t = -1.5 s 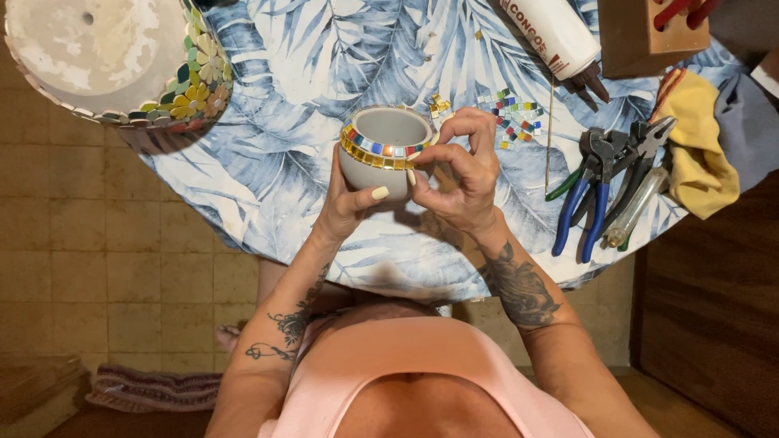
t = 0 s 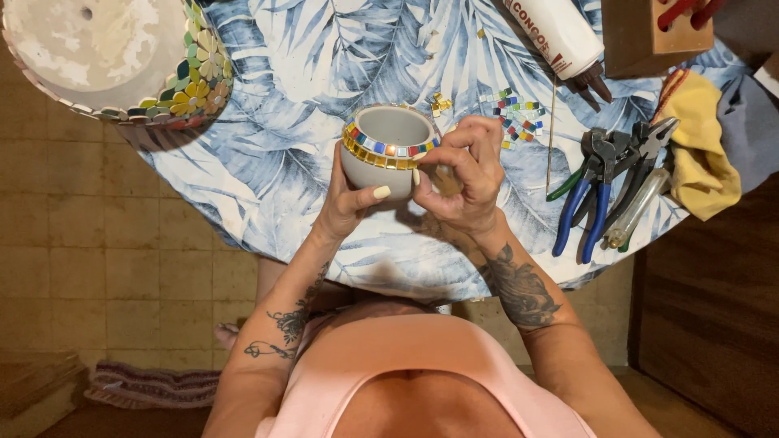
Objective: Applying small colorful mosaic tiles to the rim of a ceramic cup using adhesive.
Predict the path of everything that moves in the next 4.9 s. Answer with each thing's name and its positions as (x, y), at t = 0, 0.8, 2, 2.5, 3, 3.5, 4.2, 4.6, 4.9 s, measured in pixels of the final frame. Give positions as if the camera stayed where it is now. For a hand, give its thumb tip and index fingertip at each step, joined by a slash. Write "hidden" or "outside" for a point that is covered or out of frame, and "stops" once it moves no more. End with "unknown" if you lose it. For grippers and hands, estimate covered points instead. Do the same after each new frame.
left hand: (390, 193)/(367, 134) (389, 192)/(368, 133) (389, 192)/(367, 134) (400, 198)/(366, 141) (407, 201)/(365, 143) (406, 200)/(365, 145) (394, 195)/(366, 136) (355, 176)/(347, 123) (380, 188)/(364, 134)
right hand: (415, 164)/(424, 159) (415, 164)/(423, 159) (418, 176)/(421, 171) (416, 181)/(432, 160) (401, 172)/(416, 163) (400, 172)/(415, 164) (466, 159)/(486, 111) (428, 177)/(459, 120) (430, 178)/(459, 132)

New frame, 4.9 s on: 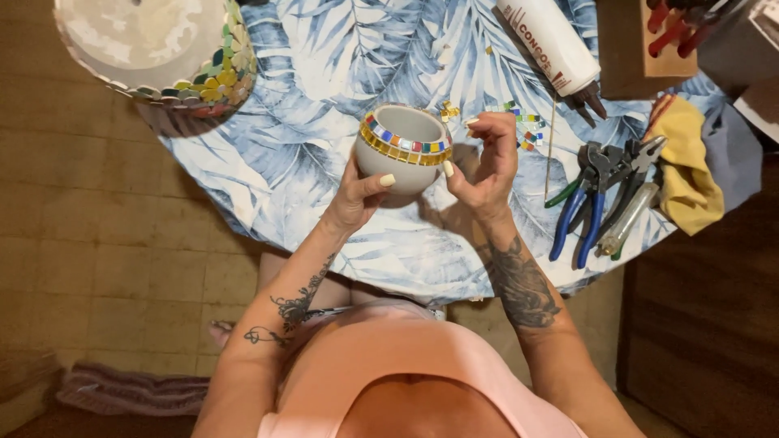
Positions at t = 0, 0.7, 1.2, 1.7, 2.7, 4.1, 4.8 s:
right hand: (443, 165)/(472, 124) (418, 163)/(432, 154) (419, 163)/(433, 154) (416, 162)/(433, 155) (426, 168)/(441, 151) (420, 157)/(436, 152) (521, 114)/(536, 112)

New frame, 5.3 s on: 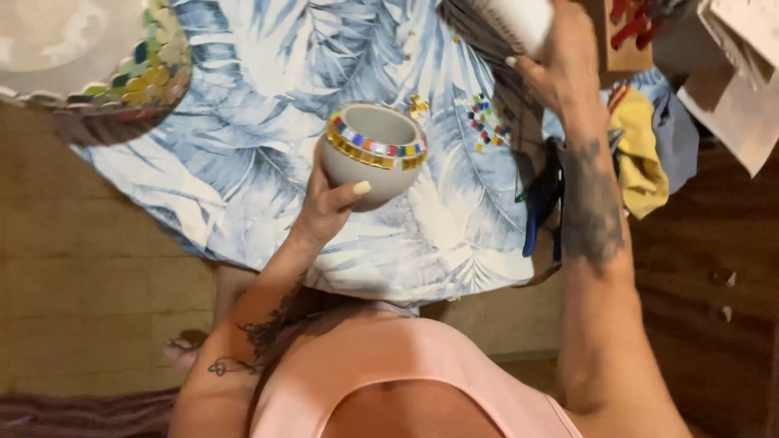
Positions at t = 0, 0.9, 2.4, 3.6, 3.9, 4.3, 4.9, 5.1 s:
small grey ceramic cup with mosaic rim: (374, 153) (348, 155) (363, 154) (364, 139) (366, 140) stops
white glue bottle with brown nozzle: (511, 22) (549, 232) (568, 51) (511, 49) stops
small gold mosaic tile: hidden hidden hidden (424, 100) (437, 126) (450, 136) (443, 147) (444, 149)
left hand: (363, 187)/(347, 124) (360, 183)/(335, 115) (349, 182)/(339, 123) (352, 174)/(338, 115) (351, 180)/(343, 124) stops
right hand: (513, 61)/outside (513, 149)/(556, 90) (555, 47)/(559, 24) (421, 103)/(435, 99) (445, 130)/(444, 119) (457, 144)/(451, 128) (440, 157)/(450, 139) (439, 156)/(450, 139)

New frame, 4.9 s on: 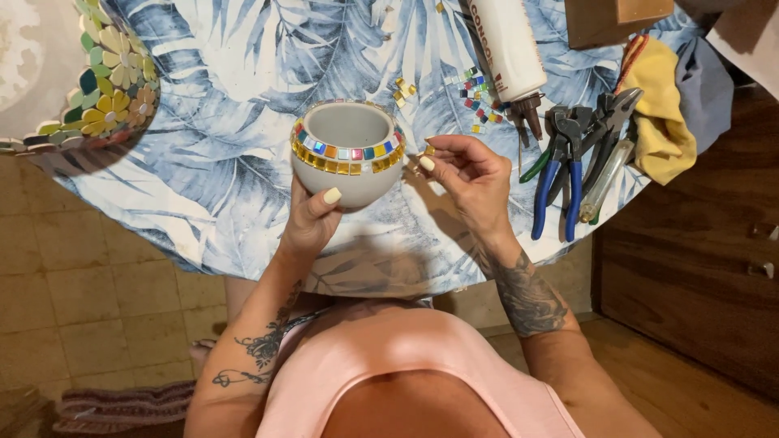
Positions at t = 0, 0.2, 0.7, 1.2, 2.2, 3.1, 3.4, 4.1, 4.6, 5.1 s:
small gold mosaic tile: (428, 150) (429, 152) (362, 176) (360, 176) (361, 174) hidden hidden hidden hidden hidden
right hand: (425, 161)/(436, 140) (424, 161)/(434, 141) (368, 183)/(374, 166) (361, 188)/(377, 168) (366, 175)/(377, 165) (388, 187)/(394, 180) (370, 199)/(380, 185) (369, 193)/(379, 180) (363, 182)/(396, 155) (365, 179)/(394, 157)

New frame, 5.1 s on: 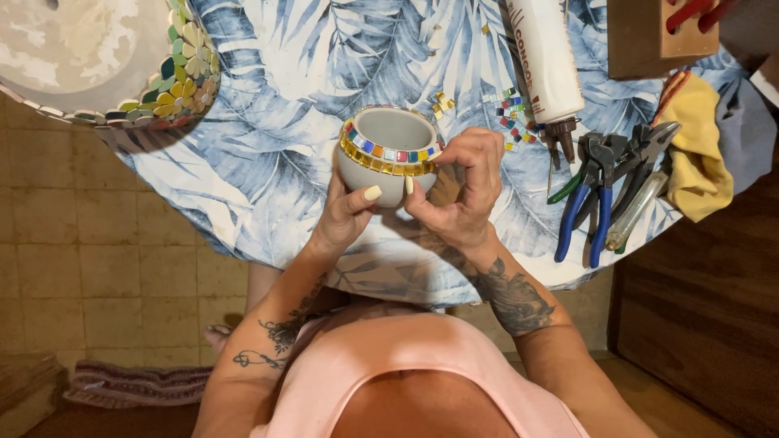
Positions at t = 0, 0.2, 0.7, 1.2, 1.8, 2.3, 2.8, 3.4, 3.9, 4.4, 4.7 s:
right hand: (407, 178)/(437, 160) (409, 177)/(438, 159) (412, 178)/(425, 169) (412, 175)/(424, 169) (414, 189)/(420, 182) (408, 195)/(420, 181) (402, 183)/(420, 171) (401, 181)/(417, 171) (404, 186)/(424, 168) (414, 180)/(429, 165) (414, 177)/(425, 169)

